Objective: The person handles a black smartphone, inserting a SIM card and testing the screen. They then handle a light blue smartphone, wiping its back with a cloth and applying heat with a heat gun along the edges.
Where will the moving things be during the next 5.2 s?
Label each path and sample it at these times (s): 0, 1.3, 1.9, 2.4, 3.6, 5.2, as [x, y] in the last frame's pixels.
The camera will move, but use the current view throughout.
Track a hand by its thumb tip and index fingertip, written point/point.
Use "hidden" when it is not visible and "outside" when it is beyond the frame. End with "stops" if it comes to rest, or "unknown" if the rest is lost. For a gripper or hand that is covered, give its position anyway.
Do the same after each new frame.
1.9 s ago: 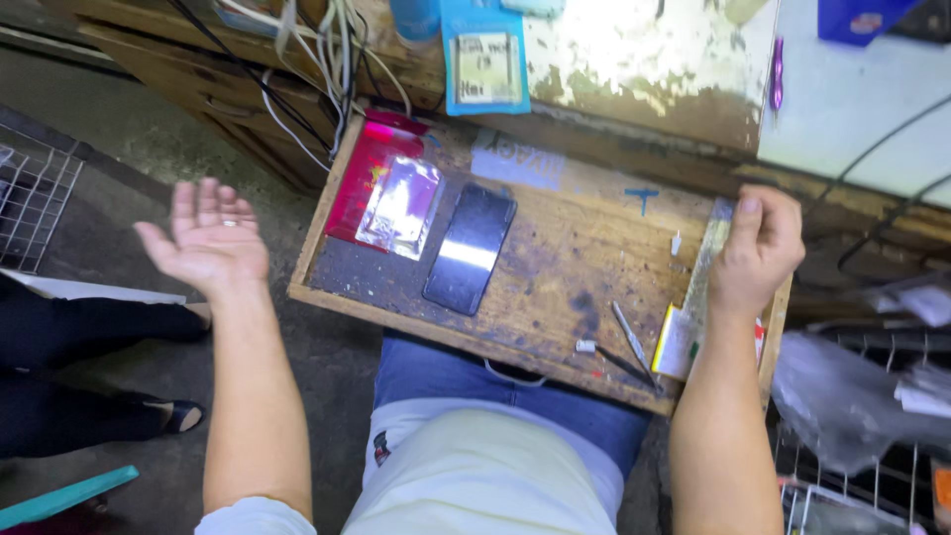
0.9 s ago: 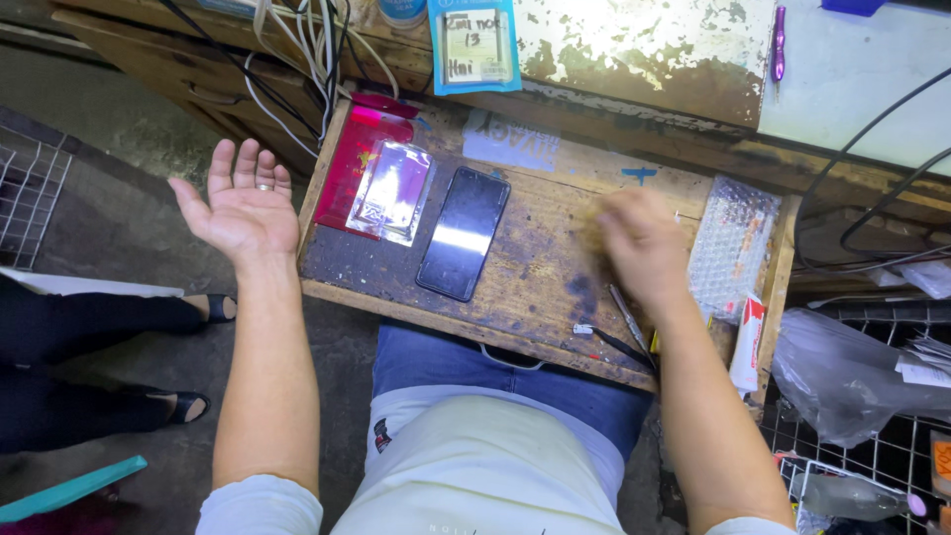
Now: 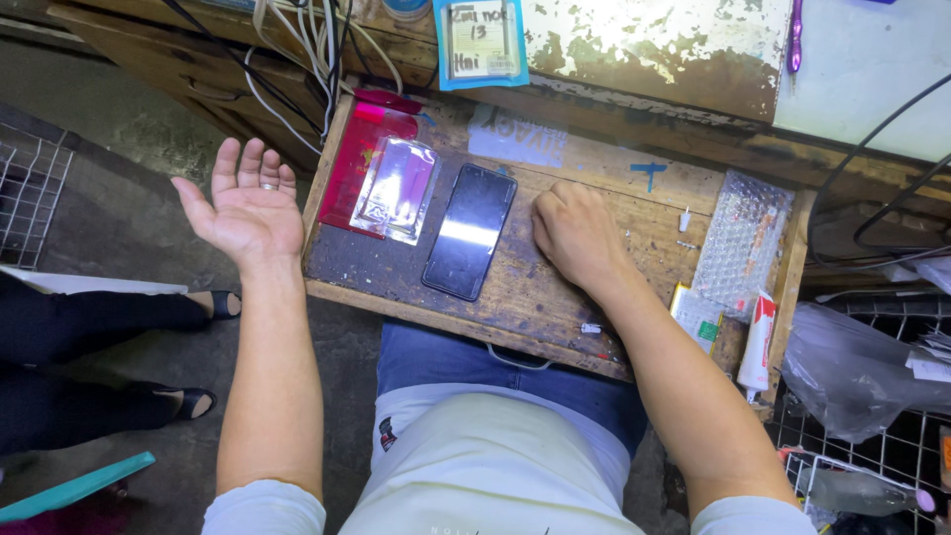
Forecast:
silver metal tool: [640, 317] [640, 317] [640, 317] [640, 317] [640, 317] [609, 321]
dark tweezers: [637, 348] [637, 348] [637, 348] [637, 348] [637, 348] [614, 332]
left hand: [171, 183]/[232, 143] [195, 167]/[253, 135] [195, 162]/[255, 131] [193, 169]/[255, 137] stops
right hand: [535, 216]/[544, 214] [691, 208]/[697, 202] [665, 177]/[670, 175] [902, 386]/[905, 363] [638, 232]/[644, 231] [616, 341]/[630, 327]

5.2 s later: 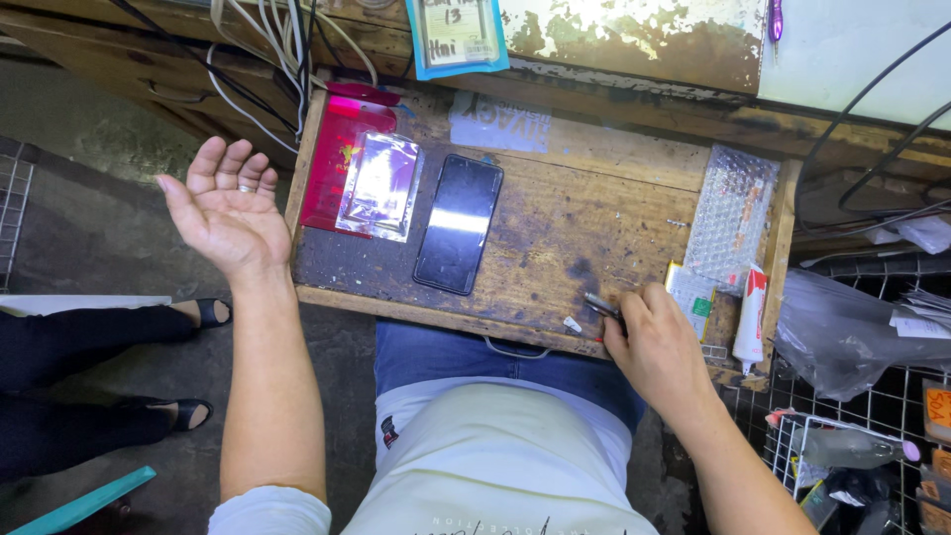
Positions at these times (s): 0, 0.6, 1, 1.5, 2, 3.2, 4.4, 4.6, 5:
silver metal tool: [600, 303] [719, 89] [721, 76] [723, 55] [725, 32] stops
dark tweezers: [606, 314] [700, 168] [698, 115] [693, 32] stops
left hand: [155, 183]/[217, 145] [156, 184]/[221, 146] [156, 182]/[221, 144] [156, 181]/[220, 142] [161, 180]/[224, 141] [157, 180]/[222, 141] [399, 196]/[362, 150] [394, 188]/[360, 148] [383, 180]/[354, 149]
right hand: [609, 323]/[622, 308] [715, 117]/[717, 116] unknown

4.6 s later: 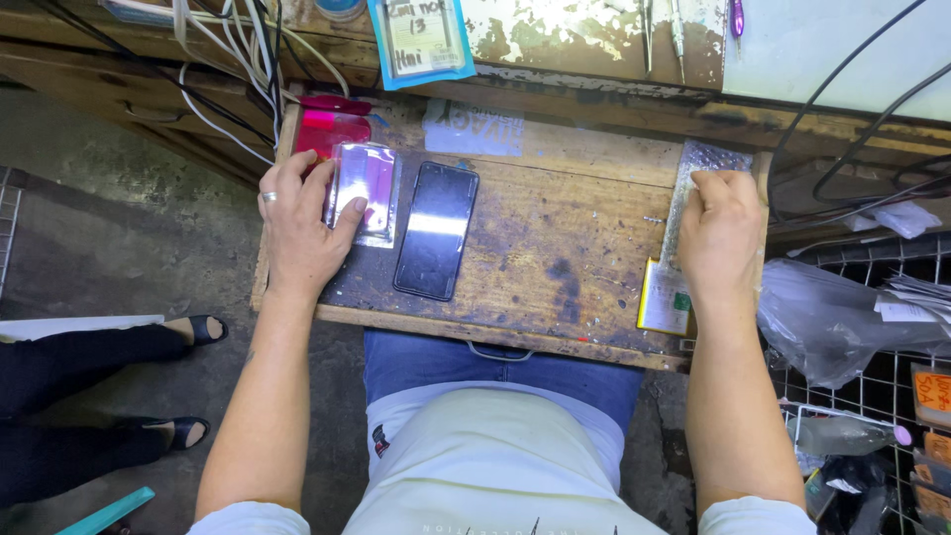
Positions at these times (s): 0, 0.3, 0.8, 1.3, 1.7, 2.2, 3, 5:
left hand: [366, 201]/[331, 163] [354, 194]/[325, 165] [348, 191]/[321, 168] [342, 186]/[318, 168] [341, 191]/[316, 170] [467, 247]/[446, 166] [314, 196]/[278, 165] unknown
right hand: [697, 195]/[695, 182] [672, 213]/[665, 204] [650, 225]/[655, 228] [737, 113]/[736, 111] [720, 38]/[707, 38] [521, 240]/[506, 182] [770, 87]/[765, 76] [693, 275]/[695, 272]

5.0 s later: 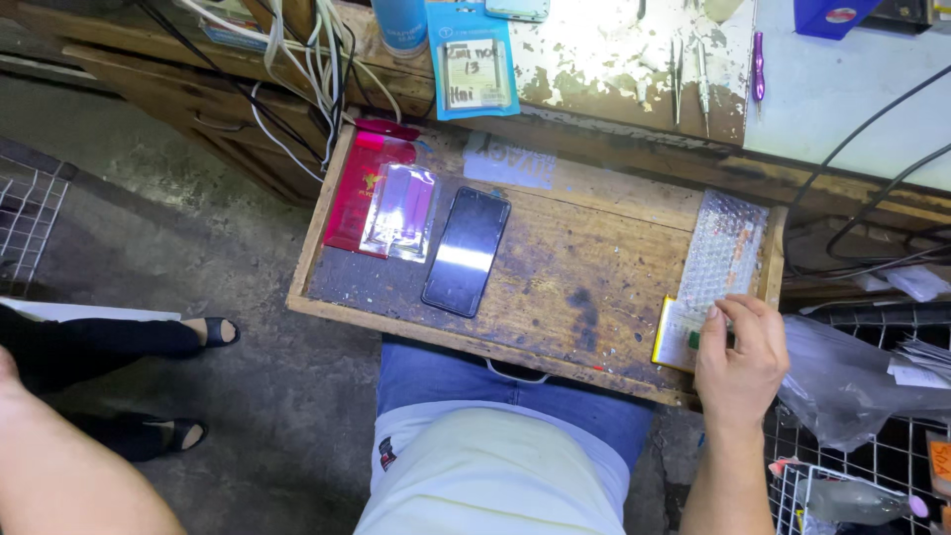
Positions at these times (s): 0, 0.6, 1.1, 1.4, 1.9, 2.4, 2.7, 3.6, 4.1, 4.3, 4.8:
black smartphone: [465, 251] [465, 251] [465, 251] [465, 251] [465, 251] [465, 251] [484, 245] [539, 279] [539, 293] [533, 296] [522, 296]
SIM ejector pin: hidden hidden hidden hidden hidden hidden [663, 304] [585, 249] [569, 266] [565, 266] [556, 267]
small pale SIM card: hidden hidden [9, 315] [313, 236] [500, 266] hidden hidden hidden hidden hidden hidden
right hand: [716, 308]/[719, 305] [726, 308]/[728, 310] [729, 317]/[729, 312] [714, 315]/[714, 308] [554, 302]/[555, 282] [567, 301]/[568, 292] [664, 308]/[669, 300] [609, 253]/[597, 247] [577, 272]/[575, 268] [571, 276]/[572, 270] [566, 278]/[567, 274]

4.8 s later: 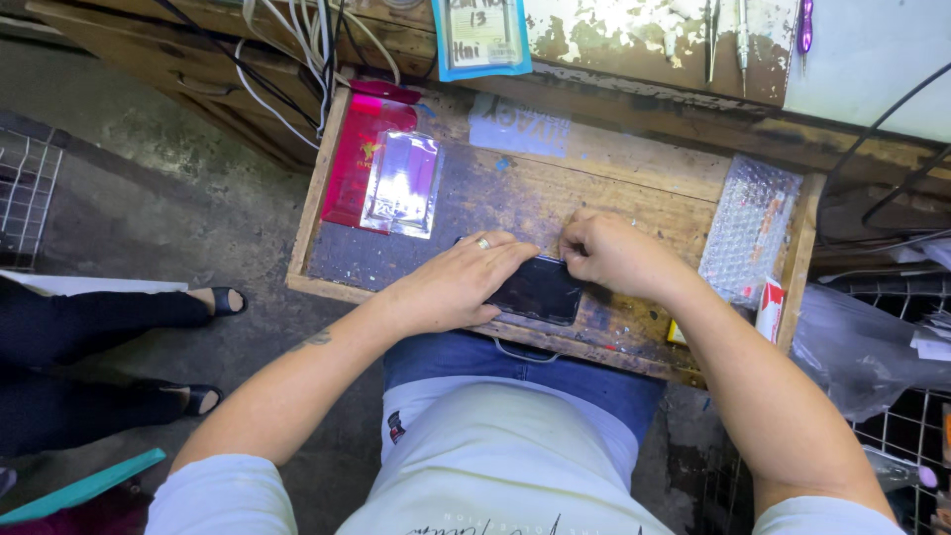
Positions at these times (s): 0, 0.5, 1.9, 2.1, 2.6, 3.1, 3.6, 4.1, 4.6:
SIM card tray: hidden hidden hidden [566, 259] [568, 258] [571, 242] [565, 230] [570, 225] [576, 229]
left hand: [496, 316]/[534, 251] [491, 315]/[537, 253] [496, 319]/[536, 252] [496, 318]/[536, 250] [495, 319]/[536, 250] [522, 295]/[535, 242] [560, 238]/[561, 232] [560, 232]/[561, 228] [557, 239]/[558, 237]
right hand: [571, 266]/[571, 261] [573, 273]/[574, 264] [568, 257]/[566, 253] [568, 250]/[567, 247] [571, 242]/[571, 245] [577, 223]/[575, 228] [576, 211]/[568, 212] [592, 229]/[589, 219] [584, 229]/[580, 228]

